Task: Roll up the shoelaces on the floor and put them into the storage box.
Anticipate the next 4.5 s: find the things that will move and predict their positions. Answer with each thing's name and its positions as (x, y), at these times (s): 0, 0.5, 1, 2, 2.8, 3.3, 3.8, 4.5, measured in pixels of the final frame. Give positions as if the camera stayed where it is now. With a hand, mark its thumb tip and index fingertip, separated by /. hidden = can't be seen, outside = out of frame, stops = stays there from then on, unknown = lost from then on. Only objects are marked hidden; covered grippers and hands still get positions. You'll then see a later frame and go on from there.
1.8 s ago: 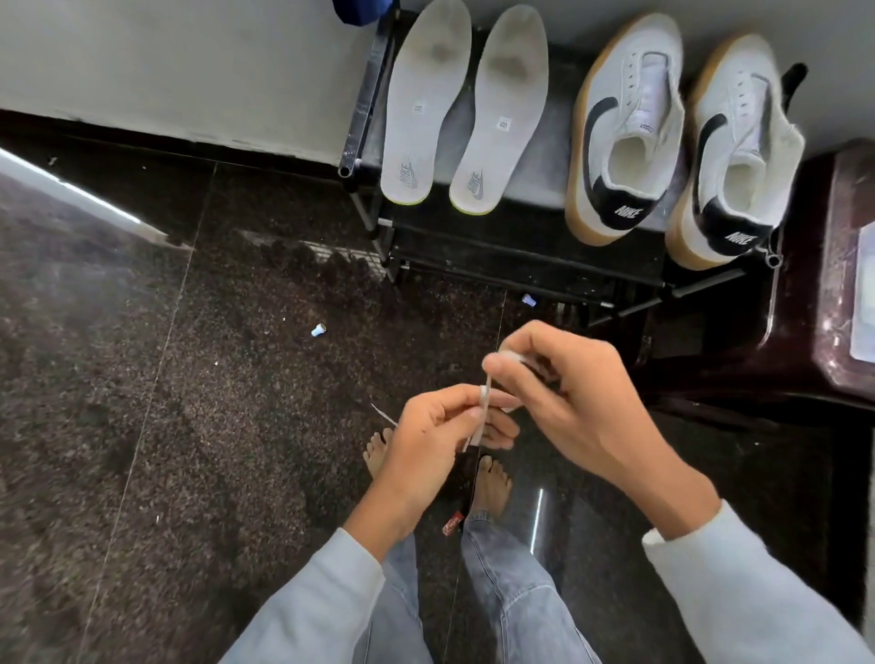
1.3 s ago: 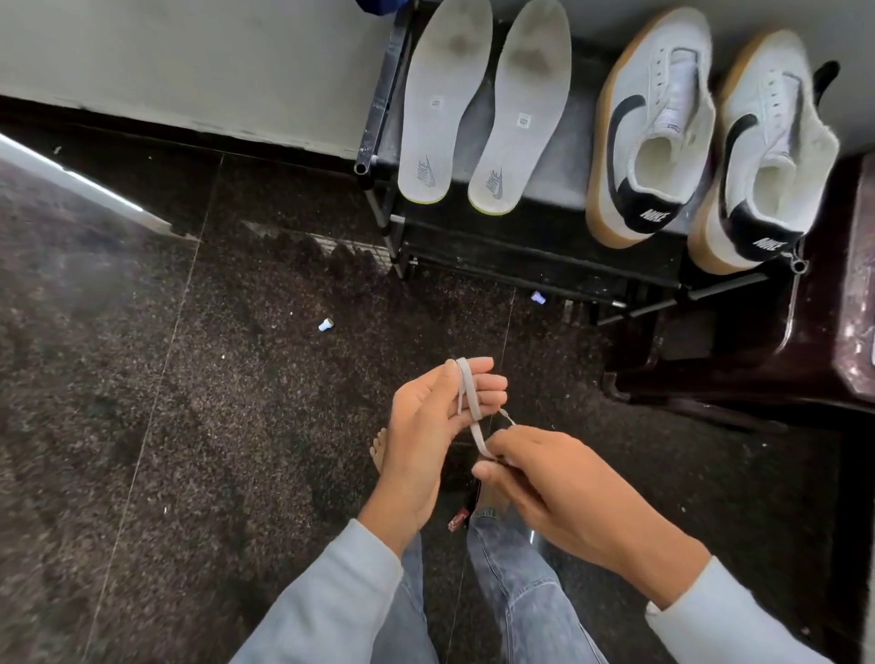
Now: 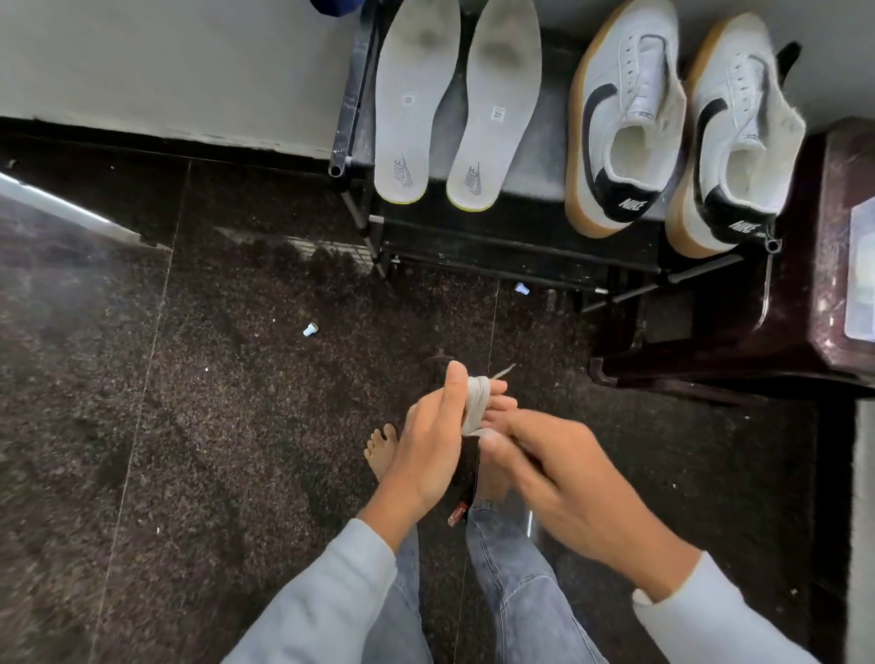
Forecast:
white shoelace: (476, 404) (471, 378) (488, 387) (486, 420) (492, 436) (527, 388) (853, 403) outside
left hand: (459, 356)/(508, 390) (439, 334)/(508, 357) (459, 339)/(535, 373) (480, 366)/(516, 419) (501, 382)/(519, 463) (539, 326)/(551, 408) outside/(871, 435) outside
right hand: (481, 435)/(486, 460) (471, 462)/(500, 493) (497, 412)/(496, 427) (493, 418)/(513, 444) (518, 406)/(487, 400) (556, 389)/(546, 361) (874, 421)/outside outside

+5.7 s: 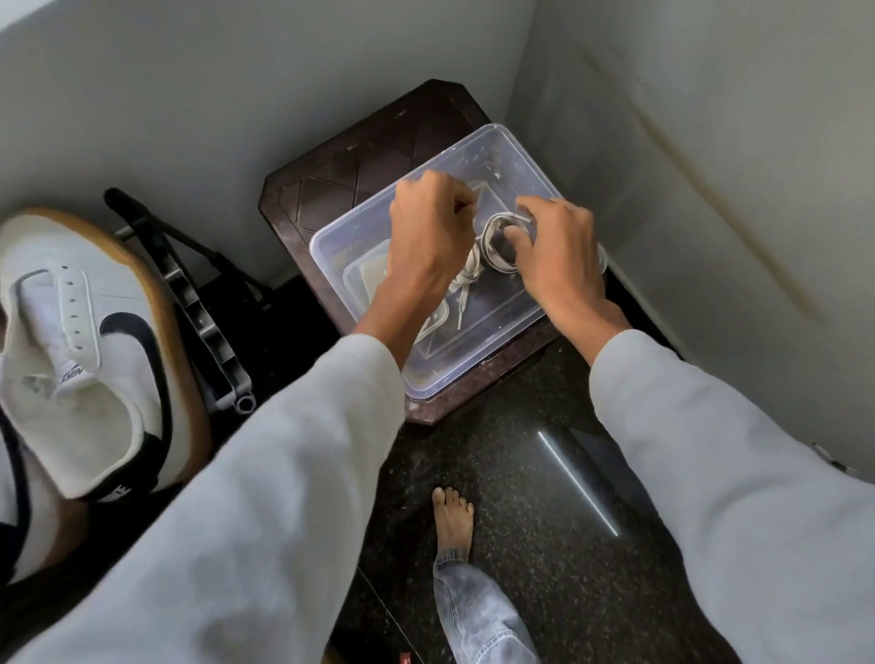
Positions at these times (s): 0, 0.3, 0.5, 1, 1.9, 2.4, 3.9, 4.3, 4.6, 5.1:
small blue plastic cap: (128, 644) (128, 644) (128, 644) (128, 644) (128, 644) (132, 650) outside (421, 465) (498, 247) (469, 200)
left hand: (443, 222)/(458, 230) (395, 332)/(376, 285) (313, 472)/(288, 413) outside outside outside outside (361, 491)/(374, 472) (405, 370)/(408, 346) (412, 352)/(414, 317)
right hand: (509, 224)/(521, 203) (418, 312)/(434, 249) (330, 449)/(351, 358) outside outside (142, 648)/(131, 652) outside (415, 481)/(418, 453) (491, 258)/(496, 238) (465, 205)/(473, 195)

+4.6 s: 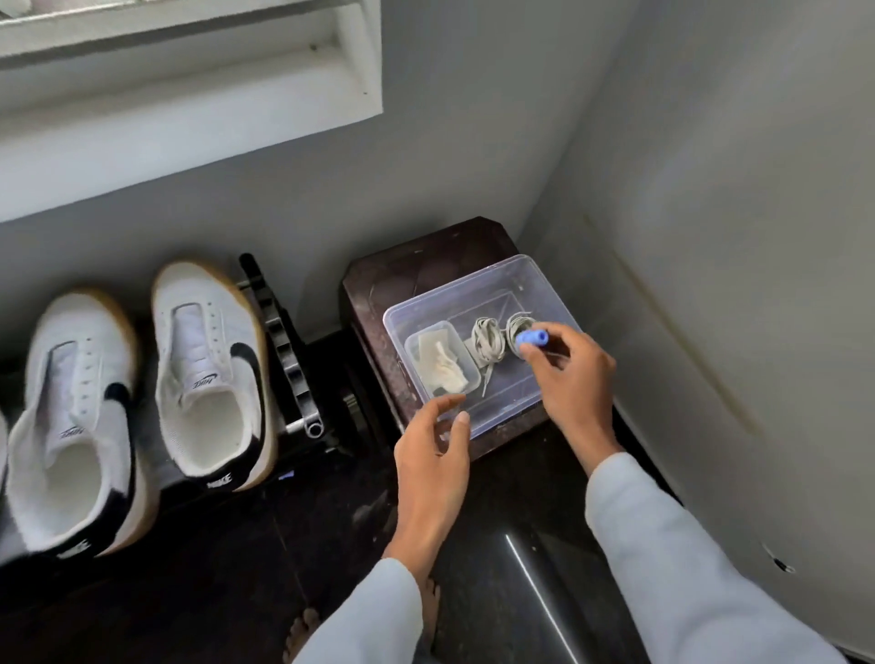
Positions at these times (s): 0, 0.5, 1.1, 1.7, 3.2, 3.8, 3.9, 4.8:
small blue plastic cap: (532, 338) (502, 303) stops
small blue plastic cap: (286, 475) (286, 475) (286, 475) (286, 475) (260, 615) (353, 603) (406, 565) (518, 367)
left hand: (465, 411)/(468, 395) (464, 402)/(468, 377) (392, 463)/(399, 438) (263, 656)/(259, 618) (236, 619)/(241, 599) (340, 605)/(349, 592) (391, 564)/(397, 553) (492, 397)/(494, 383)
right hand: (526, 345)/(530, 332) (498, 305)/(504, 299) (462, 390)/(468, 371) (323, 593)/(331, 557) (256, 626)/(258, 604) (353, 617)/(349, 587) (399, 581)/(398, 552) (513, 371)/(524, 359)

